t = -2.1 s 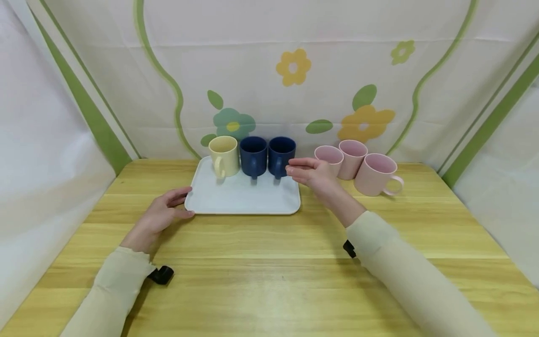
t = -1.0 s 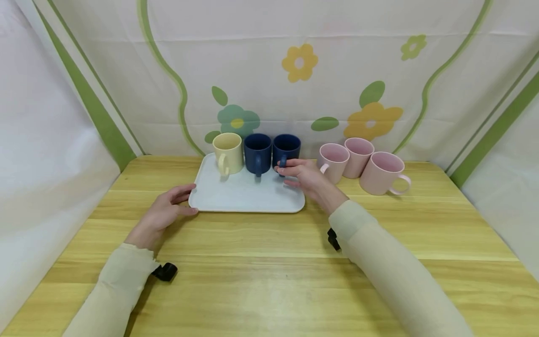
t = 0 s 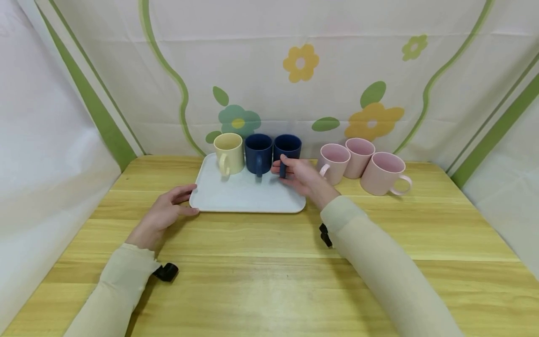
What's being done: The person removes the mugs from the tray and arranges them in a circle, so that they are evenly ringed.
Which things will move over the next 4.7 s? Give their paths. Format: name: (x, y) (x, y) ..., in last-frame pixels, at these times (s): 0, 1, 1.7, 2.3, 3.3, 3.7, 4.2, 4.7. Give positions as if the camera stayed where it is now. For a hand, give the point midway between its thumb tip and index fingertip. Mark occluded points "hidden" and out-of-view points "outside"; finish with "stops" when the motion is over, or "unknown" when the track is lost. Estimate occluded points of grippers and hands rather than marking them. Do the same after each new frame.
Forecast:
dark blue mug: (287, 153) (291, 149) (306, 151) (339, 162) (380, 188) (382, 194) stops
right hand: (277, 159) (285, 159) (304, 166) (343, 184) (384, 207) (389, 209) (391, 210) (400, 209)

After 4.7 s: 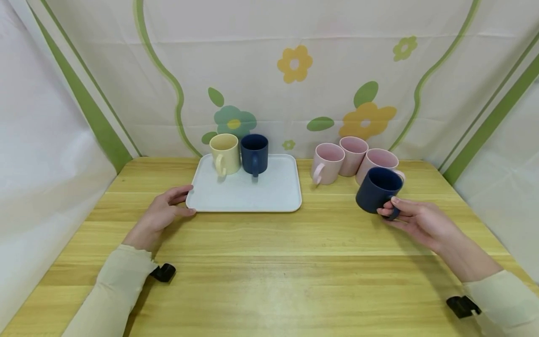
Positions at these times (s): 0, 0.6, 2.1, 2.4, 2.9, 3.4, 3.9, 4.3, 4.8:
right hand: (393, 206) (394, 206) (394, 187) (368, 180) (327, 169) (302, 163) (280, 164) (270, 163) (261, 167)

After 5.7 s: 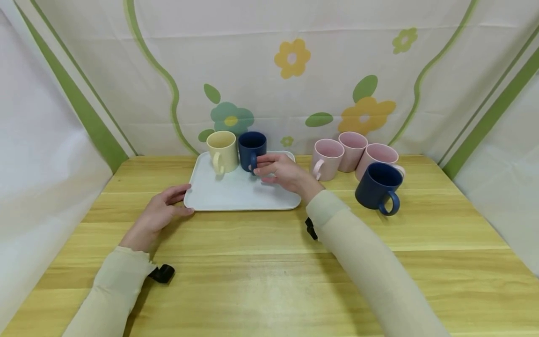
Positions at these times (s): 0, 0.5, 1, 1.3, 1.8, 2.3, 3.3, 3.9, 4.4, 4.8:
dark blue mug: (252, 152) (251, 159) (250, 163) (254, 159) (269, 156) (289, 162) (329, 181) (336, 184) stops
right hand: (253, 166) (248, 172) (251, 174) (255, 174) (270, 175) (289, 181) (331, 201) (338, 201) (337, 199) (334, 198)

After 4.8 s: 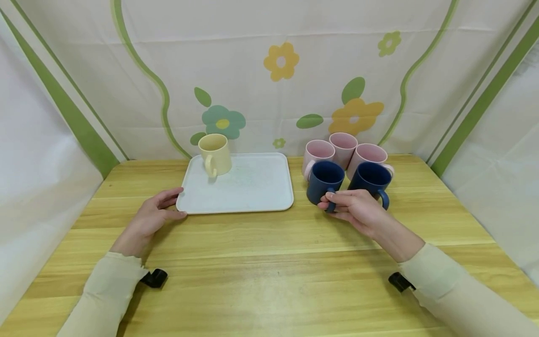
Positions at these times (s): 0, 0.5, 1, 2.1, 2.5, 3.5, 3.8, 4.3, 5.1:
right hand: (325, 197) (323, 193) (321, 193) (311, 173) (279, 166) (231, 165) (225, 166) (220, 166) (207, 167)

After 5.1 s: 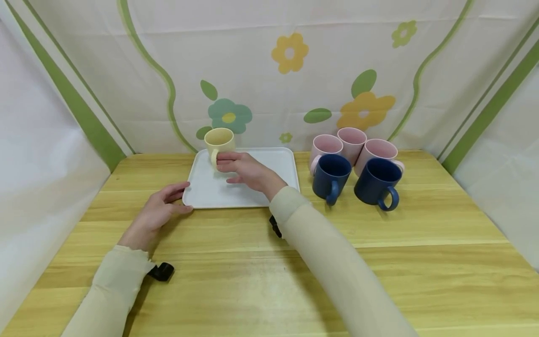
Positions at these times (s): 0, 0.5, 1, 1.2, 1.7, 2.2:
pale yellow mug: (221, 148) (219, 151) (220, 159) (220, 162) (225, 163) hidden
right hand: (213, 162) (215, 164) (217, 169) (219, 172) (226, 172) unknown

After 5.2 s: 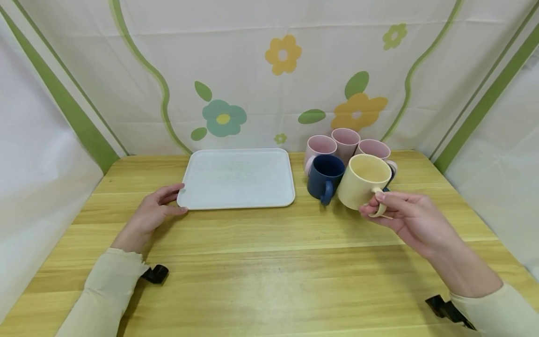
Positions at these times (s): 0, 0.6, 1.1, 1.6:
pale yellow mug: (364, 183) (356, 192) (355, 197) hidden
right hand: (376, 201) (365, 209) (362, 214) unknown

